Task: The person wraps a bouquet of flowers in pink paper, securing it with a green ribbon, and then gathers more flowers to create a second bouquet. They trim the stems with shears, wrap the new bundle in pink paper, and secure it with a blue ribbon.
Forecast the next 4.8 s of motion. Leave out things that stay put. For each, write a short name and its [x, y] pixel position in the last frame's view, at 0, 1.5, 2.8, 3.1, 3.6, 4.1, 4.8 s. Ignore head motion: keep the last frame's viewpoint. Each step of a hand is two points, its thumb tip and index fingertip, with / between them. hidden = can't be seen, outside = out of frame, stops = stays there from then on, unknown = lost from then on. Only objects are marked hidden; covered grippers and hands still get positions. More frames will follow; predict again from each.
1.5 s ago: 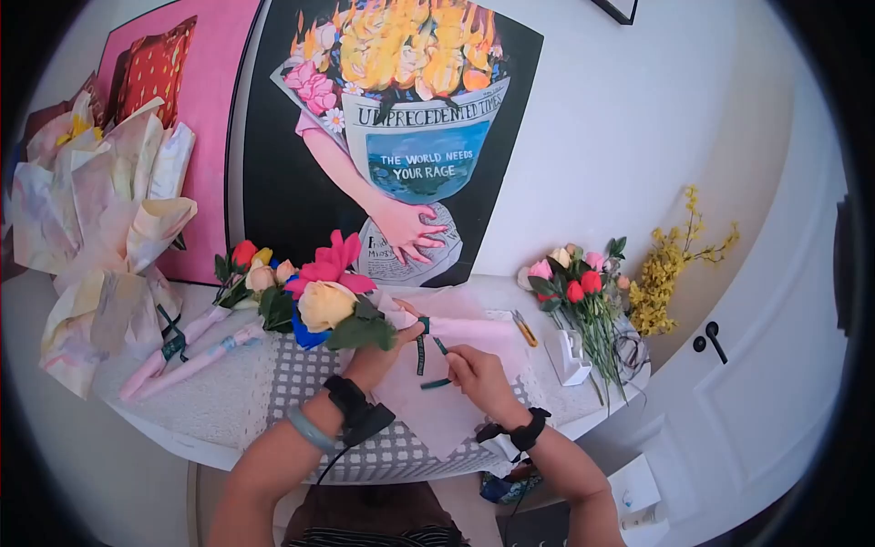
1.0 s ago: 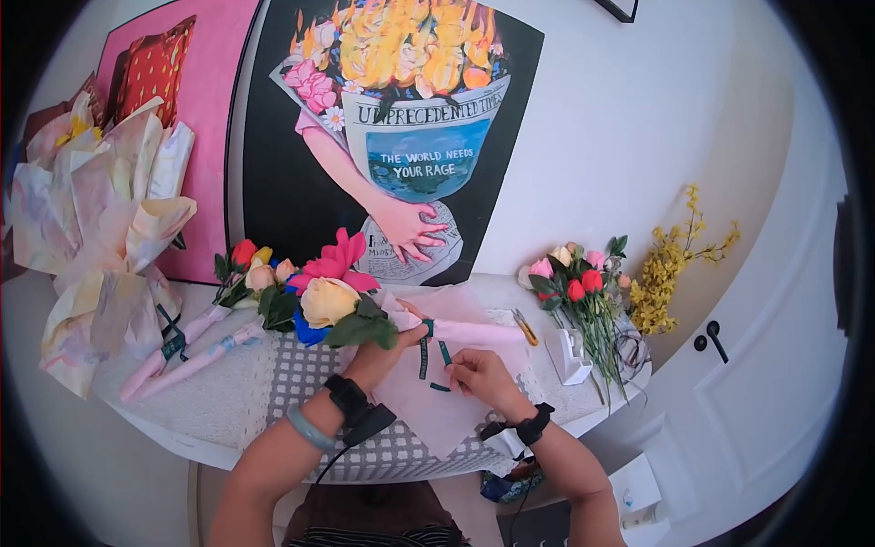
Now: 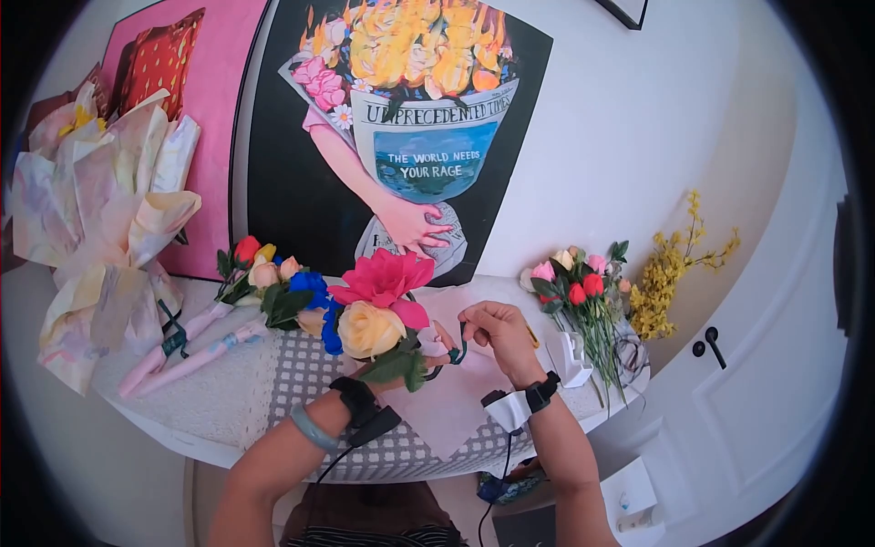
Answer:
mixed flower bouquet in pink wrap: [390, 320] [404, 341] [378, 307] [364, 303] [354, 308] stops
dark green ribbon: [455, 354] hidden [430, 342] [420, 342] stops
left hand: [447, 361]/[445, 352] [406, 322]/[407, 319] [429, 330]/[423, 322] [424, 334]/[420, 337] [416, 355]/[411, 366] [419, 343]/[425, 343] [419, 343]/[415, 350]
right hand: [470, 312]/[461, 320] [440, 322]/[434, 333] [436, 363]/[438, 364] [427, 336]/[425, 335] [429, 327]/[421, 327] [429, 334]/[425, 336] [429, 346]/[415, 332]

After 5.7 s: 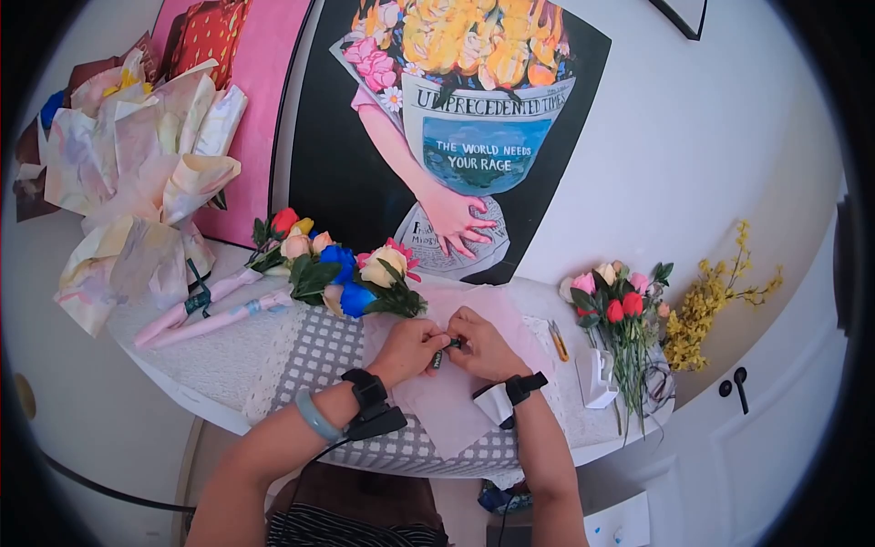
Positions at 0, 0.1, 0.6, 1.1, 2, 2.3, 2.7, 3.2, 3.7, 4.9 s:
mixed flower bouquet in pink wrap: [394, 298] [393, 297] [391, 296] [411, 291] [412, 300] [396, 293] [381, 282] [381, 279] [425, 307] [435, 309]
dark green ribbon: [450, 345] [451, 343] [448, 348] [458, 338] [478, 329] [469, 324] [451, 306] [446, 302] [487, 318] [469, 347]
left hand: [447, 339]/[443, 348] [447, 338]/[442, 346] [444, 339]/[440, 348] [440, 348]/[434, 347] [441, 334]/[443, 303] [433, 326]/[439, 306] [408, 288]/[410, 282] [406, 284]/[410, 281] [442, 341]/[443, 314] [446, 329]/[447, 309]
right hand: [454, 352]/[454, 340] [455, 348]/[453, 337] [458, 339]/[449, 333] [476, 317]/[470, 320] [473, 335]/[474, 312] [466, 335]/[467, 312] [484, 327]/[489, 310] [532, 323]/[526, 301] [488, 324]/[480, 299] [478, 333]/[470, 308]

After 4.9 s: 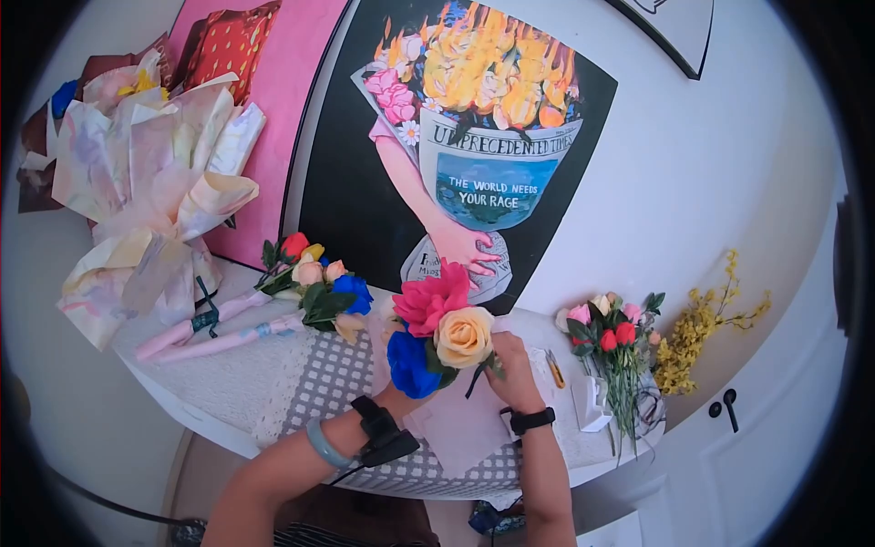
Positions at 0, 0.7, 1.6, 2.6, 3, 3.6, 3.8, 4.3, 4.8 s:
mixed flower bouquet in pink wrap: [444, 339] [480, 321] [478, 318] [515, 352] [532, 344] [566, 352] [598, 346] [524, 284] [472, 304]
dark green ribbon: [477, 375] [509, 355] [509, 353] hidden hidden [527, 373] [539, 367] [570, 351] [531, 351]
left hand: [454, 358]/[455, 338] [466, 356]/[442, 293] [444, 342]/[437, 300] [464, 354]/[479, 324] [419, 312]/[421, 288] [468, 363]/[481, 335] [468, 358]/[481, 328] [446, 396]/[463, 367] [456, 334]/[439, 289]
right hand: [485, 362]/[479, 338] [511, 344]/[509, 330] [513, 348]/[510, 330] [513, 358]/[503, 356] [525, 344]/[512, 343] [550, 340]/[526, 329] [561, 335]/[533, 324] [546, 349]/[550, 337] [513, 361]/[511, 353]

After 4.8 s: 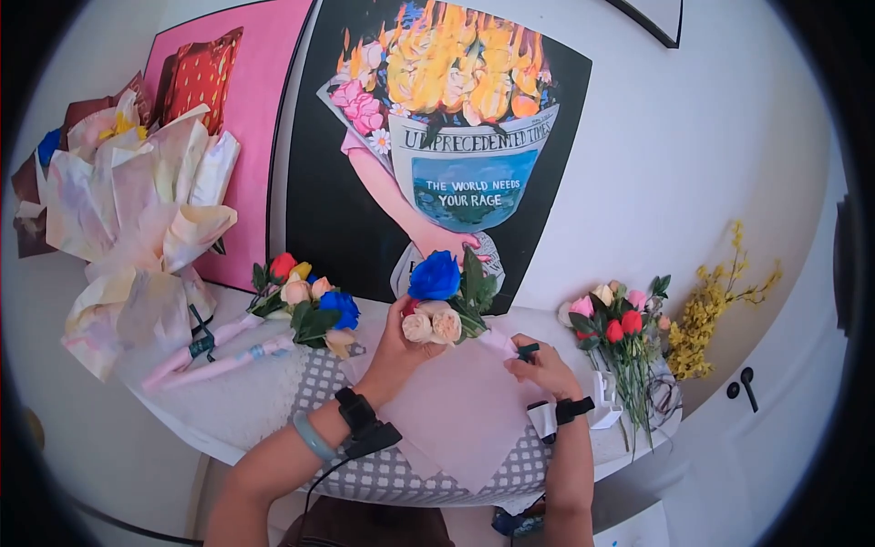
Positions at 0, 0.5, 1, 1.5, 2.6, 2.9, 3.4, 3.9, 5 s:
mixed flower bouquet in pink wrap: [458, 309] [454, 317] [444, 342] [453, 347] [446, 340] [447, 332] [456, 339] [391, 340] [277, 265]
dark green ribbon: [526, 353] hidden hidden hidden hidden hidden hidden hidden [245, 332]
left hand: [442, 342]/[422, 297] [449, 356]/[433, 321] [405, 324]/[417, 326] [434, 355]/[441, 326] [427, 340]/[420, 335] [424, 339]/[422, 332] [451, 394]/[462, 367] [451, 378]/[462, 367] [240, 302]/[236, 288]
right hand: [507, 365]/[506, 356] [474, 339]/[470, 317] [458, 346]/[450, 328] [464, 338]/[460, 324] [464, 366]/[455, 330] [469, 351]/[467, 322] [459, 366]/[462, 332] [431, 379]/[449, 322] [529, 312]/[512, 310]

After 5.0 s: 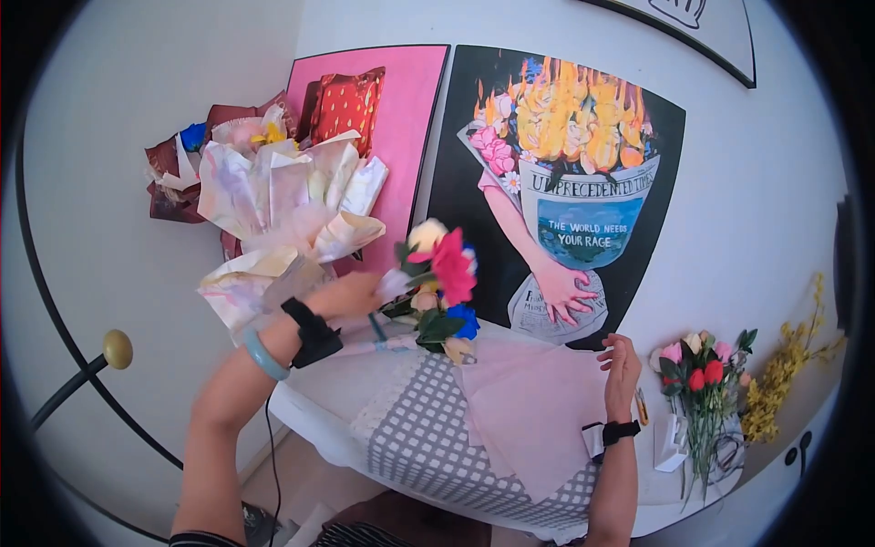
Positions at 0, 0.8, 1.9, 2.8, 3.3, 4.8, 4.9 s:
mixed flower bouquet in pink wrap: [417, 273] [396, 292] stops
dark green ribbon: [376, 324] hidden [348, 320] stops
yellow-handled shears: [641, 406] [641, 406] [641, 406] [641, 406] [641, 406] [647, 429] [647, 432]
peach rose spray stem: hidden hidden [747, 392] [735, 394] [731, 352] [542, 339] [544, 340]
left hand: [379, 298]/[375, 287] [379, 322]/[381, 290] [562, 434]/[566, 426] [558, 439]/[566, 427] [561, 437]/[567, 424] [548, 346]/[557, 351] [549, 346]/[557, 351]
right hand: [621, 341]/[608, 340] [600, 345]/[589, 349] [609, 359]/[604, 361] [722, 418]/[723, 413] [720, 398]/[724, 389] [641, 438]/[650, 421] [641, 436]/[644, 427]

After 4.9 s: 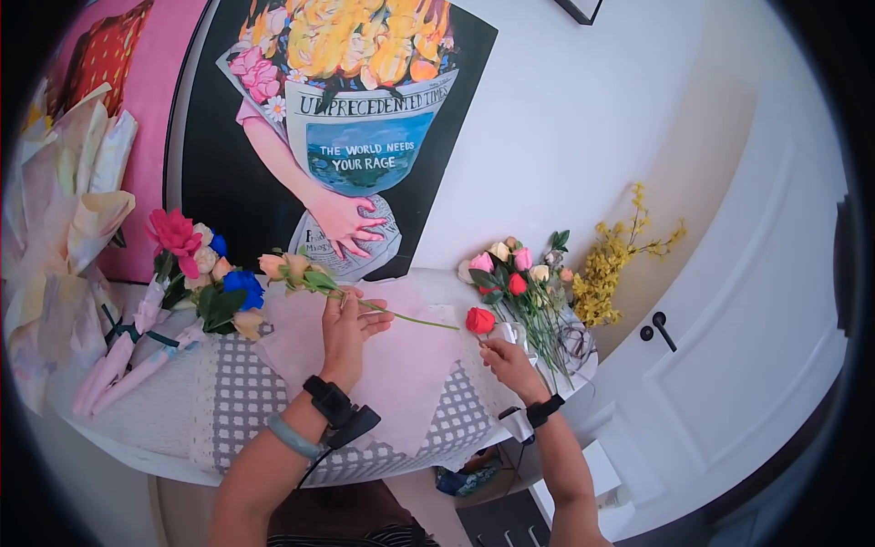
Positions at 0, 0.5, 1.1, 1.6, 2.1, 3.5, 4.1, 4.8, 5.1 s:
yellow-handled shears: [487, 347] [491, 352] [445, 321] [409, 300] [390, 280] [451, 318] [484, 354] [490, 363] [490, 363]
peach rose spray stem: [343, 295] [352, 296] [367, 317] [372, 324] [380, 329] [363, 313] [387, 329] stops
red rose stem: [480, 321] [480, 321] [480, 321] [480, 321] [480, 321] [480, 321] [480, 321] [479, 319] [494, 257]
left hand: [349, 291]/[359, 295] [359, 294]/[369, 300] [390, 305]/[396, 312] [399, 313]/[407, 312] [409, 322]/[416, 320] [377, 298]/[391, 314] [388, 309]/[394, 328] [408, 341]/[401, 334] [409, 338]/[406, 331]
right hand: [483, 354]/[483, 344] [484, 362]/[487, 348] [445, 338]/[451, 317] [416, 312]/[414, 289] [406, 295]/[404, 273] [452, 331]/[458, 316] [490, 357]/[495, 354] [525, 325]/[522, 324] [541, 284]/[541, 286]

